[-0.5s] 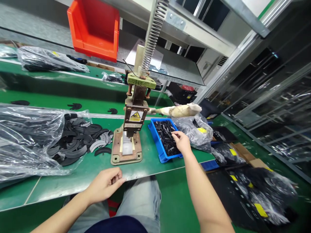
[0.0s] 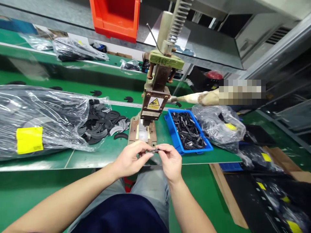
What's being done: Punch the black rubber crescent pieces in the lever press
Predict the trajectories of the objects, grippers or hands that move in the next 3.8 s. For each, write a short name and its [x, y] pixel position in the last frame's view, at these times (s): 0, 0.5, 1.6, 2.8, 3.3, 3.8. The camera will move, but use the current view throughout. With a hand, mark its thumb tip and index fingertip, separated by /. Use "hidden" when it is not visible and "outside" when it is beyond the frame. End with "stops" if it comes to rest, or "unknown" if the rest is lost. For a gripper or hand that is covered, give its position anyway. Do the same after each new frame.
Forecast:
cloth-wrapped press lever: [214, 98] [214, 98] [178, 127] stops
black rubber crescent piece: [121, 135] [121, 135] hidden [122, 141] [119, 142] [139, 128]
left hand: [151, 155]/[153, 150] [148, 156]/[147, 155] [140, 129]/[143, 130] [119, 146]/[126, 137] [124, 136]/[118, 139] [142, 125]/[136, 127]
right hand: [159, 151]/[158, 148] [154, 154]/[151, 152] [175, 145]/[177, 152] [172, 147]/[174, 153] stops

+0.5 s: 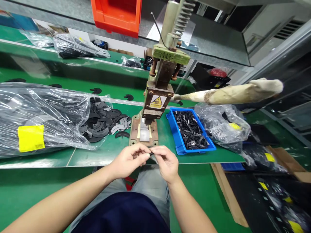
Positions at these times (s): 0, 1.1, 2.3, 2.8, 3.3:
cloth-wrapped press lever: [231, 95] [183, 127] stops
black rubber crescent piece: [122, 134] hidden [124, 140] [120, 141] [140, 127]
left hand: [150, 156]/[148, 155] [142, 128]/[145, 129] [120, 145]/[127, 135] [125, 135]/[120, 138] [144, 124]/[138, 126]
right hand: [156, 154]/[153, 152] [179, 146]/[180, 153] [175, 147]/[177, 154] stops

